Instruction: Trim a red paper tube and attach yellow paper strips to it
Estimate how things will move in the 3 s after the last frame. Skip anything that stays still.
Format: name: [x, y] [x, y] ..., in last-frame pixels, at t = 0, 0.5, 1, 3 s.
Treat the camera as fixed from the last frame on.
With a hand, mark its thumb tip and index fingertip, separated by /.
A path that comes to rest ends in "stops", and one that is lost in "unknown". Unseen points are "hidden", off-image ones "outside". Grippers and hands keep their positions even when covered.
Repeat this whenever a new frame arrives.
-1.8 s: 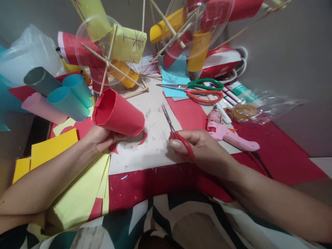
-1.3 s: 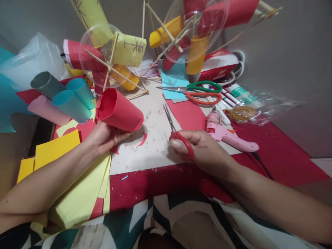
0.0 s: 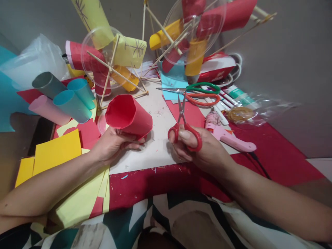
red paper tube: [130, 116] [136, 128] [156, 139] [125, 126]
small red-handled scissors: [182, 121] [240, 127] [214, 177] [230, 136]
left hand: [143, 140]/[144, 132] [150, 140]/[148, 128] [143, 146]/[142, 132] [130, 128]/[143, 125]
right hand: [175, 129]/[172, 142] [210, 150]/[191, 127] [172, 188]/[172, 152] [201, 162]/[186, 151]

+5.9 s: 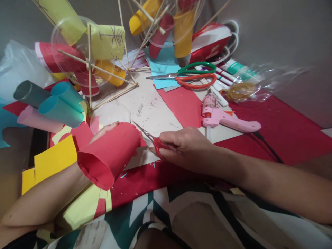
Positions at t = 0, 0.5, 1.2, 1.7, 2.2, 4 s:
red paper tube: hidden [99, 132] [134, 180] [141, 181] [141, 179] [131, 141]
small red-handled scissors: [155, 141] [155, 141] [156, 139] [163, 127] [162, 126] [212, 195]
right hand: [158, 148]/[173, 152] [149, 152]/[172, 154] [152, 149]/[174, 151] [147, 140]/[177, 145] [146, 140]/[177, 144] [176, 212]/[157, 175]

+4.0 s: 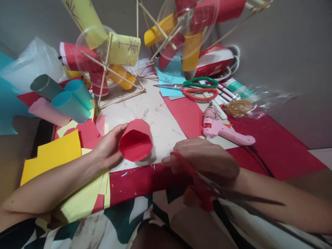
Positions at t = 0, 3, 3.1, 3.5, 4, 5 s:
red paper tube: [136, 140] [125, 146] [124, 143] [122, 137] [121, 143] [123, 145]
small red-handled scissors: [213, 190] [159, 142] [159, 141] [160, 138] [158, 143] [156, 141]
left hand: [132, 124]/[134, 128] [127, 118]/[134, 130] [130, 121]/[139, 134] [123, 118]/[138, 126] [123, 123]/[130, 126] [125, 124]/[129, 125]
right hand: [179, 203]/[163, 170] [150, 153]/[175, 154] [149, 153]/[173, 154] [154, 149]/[175, 152] [156, 152]/[172, 153] [155, 151]/[171, 152]

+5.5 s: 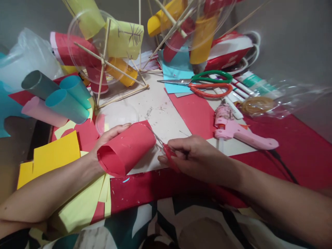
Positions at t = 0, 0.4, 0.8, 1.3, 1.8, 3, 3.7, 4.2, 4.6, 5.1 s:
red paper tube: [126, 149] [128, 148] [127, 148] [128, 153] [126, 153] [126, 161] [132, 144] [129, 136] [129, 145] [128, 148]
right hand: [160, 159]/[185, 164] [155, 162]/[182, 165] [154, 161]/[183, 164] [154, 164]/[183, 166] [154, 165]/[184, 165] [157, 168]/[186, 170] [155, 161]/[185, 162] [154, 158]/[182, 162] [151, 162]/[181, 165] [153, 164]/[177, 168]

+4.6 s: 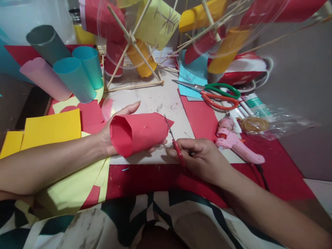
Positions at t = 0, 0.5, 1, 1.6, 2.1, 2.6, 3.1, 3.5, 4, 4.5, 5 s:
red paper tube: [139, 133] [138, 136] [139, 139] [138, 137] [137, 141] [137, 139] [137, 141] [137, 141] [137, 141] [137, 144] [136, 149]
left hand: [140, 102]/[164, 122] [145, 112]/[155, 123] [149, 117]/[153, 121] [149, 116]/[156, 123] [152, 120]/[153, 125] [150, 119]/[154, 127] [150, 120]/[152, 125] [150, 120]/[152, 126] [151, 120]/[151, 125] [153, 122]/[154, 127] [158, 128]/[157, 135]
right hand: [162, 153]/[187, 161] [162, 156]/[181, 164] [161, 158]/[180, 163] [163, 155]/[190, 162] [163, 159]/[186, 164] [163, 158]/[188, 163] [163, 158]/[188, 162] [163, 157]/[191, 162] [164, 155]/[189, 161] [163, 157]/[191, 162] [163, 162]/[191, 164]

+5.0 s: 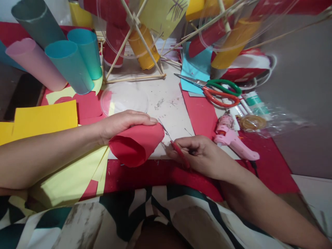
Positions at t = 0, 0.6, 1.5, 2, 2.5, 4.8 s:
red paper tube: [136, 143] [137, 128] [144, 112] [134, 129] [135, 123] [166, 144]
small red-handled scissors: [173, 142] [179, 135] [183, 170] [192, 163] [185, 142] [292, 205]
left hand: [161, 122]/[158, 129] [151, 105]/[156, 117] [140, 100]/[154, 102] [140, 99]/[152, 117] [137, 104]/[153, 112] [151, 121]/[165, 152]
right hand: [164, 157]/[191, 160] [167, 148]/[190, 155] [174, 191]/[186, 176] [180, 185]/[187, 175] [169, 163]/[189, 163] [271, 244]/[192, 174]

